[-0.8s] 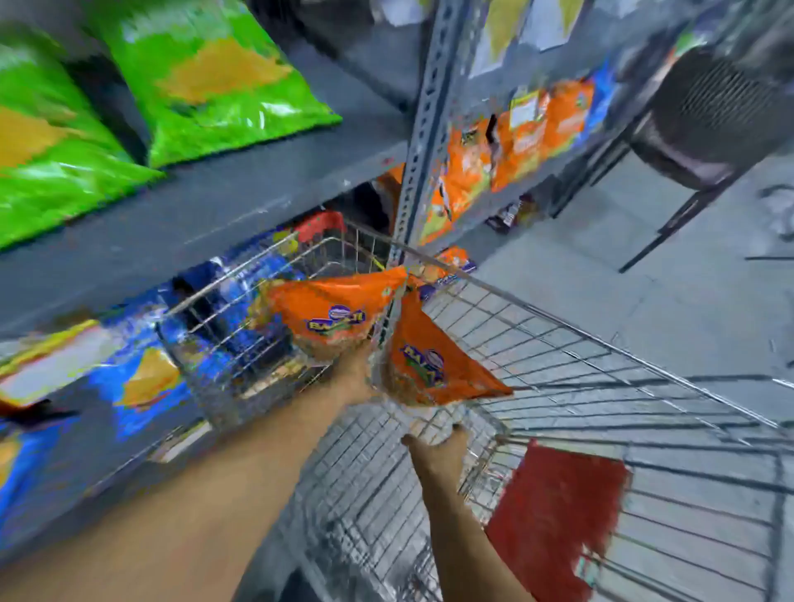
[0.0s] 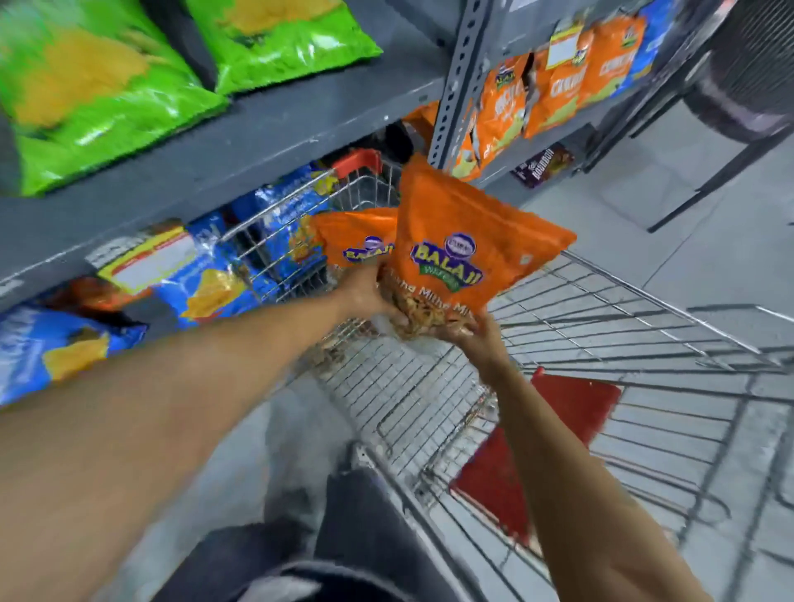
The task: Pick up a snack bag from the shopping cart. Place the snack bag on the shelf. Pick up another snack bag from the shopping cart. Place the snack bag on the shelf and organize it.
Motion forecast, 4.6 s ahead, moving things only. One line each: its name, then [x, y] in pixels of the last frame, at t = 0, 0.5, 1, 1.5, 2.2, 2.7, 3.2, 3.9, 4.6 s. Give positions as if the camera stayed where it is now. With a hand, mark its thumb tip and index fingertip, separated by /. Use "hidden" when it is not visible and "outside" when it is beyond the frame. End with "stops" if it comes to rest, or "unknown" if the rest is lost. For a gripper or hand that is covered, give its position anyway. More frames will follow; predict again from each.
orange Balaji Tikha Mitha Mix bag: [357, 246] [357, 246] [357, 246] [357, 246] [357, 246] [375, 241] [299, 187] hidden hidden
right hand: [430, 334]/[446, 299] outside unknown

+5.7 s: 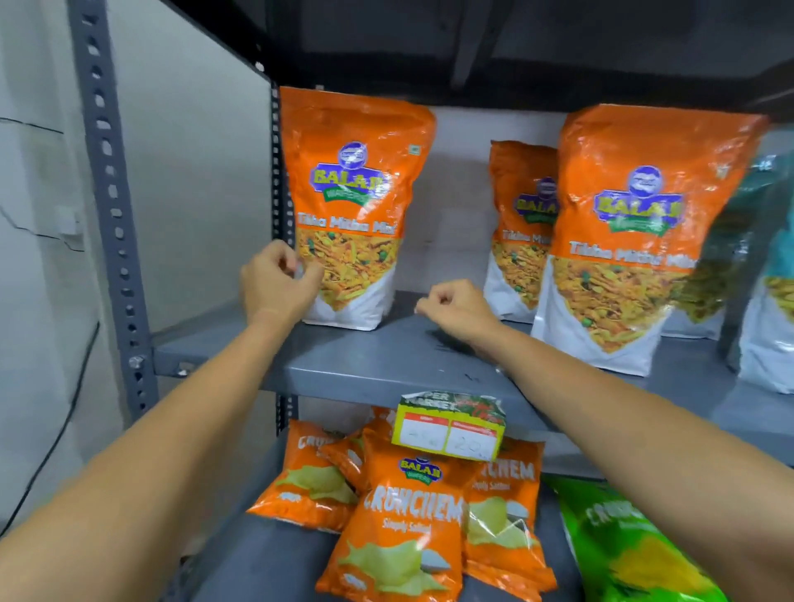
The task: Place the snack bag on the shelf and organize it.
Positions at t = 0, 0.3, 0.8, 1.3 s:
orange Balaji Tikha Mitha Mix bag: [635, 242] [635, 242] [580, 233] [580, 234]
left hand: [316, 269]/[296, 277] [497, 319]/[477, 322] [566, 325]/[516, 290] [562, 308]/[503, 273]
right hand: [417, 309]/[441, 316] [617, 345]/[655, 364] [594, 317]/[617, 333] [597, 302]/[613, 300]

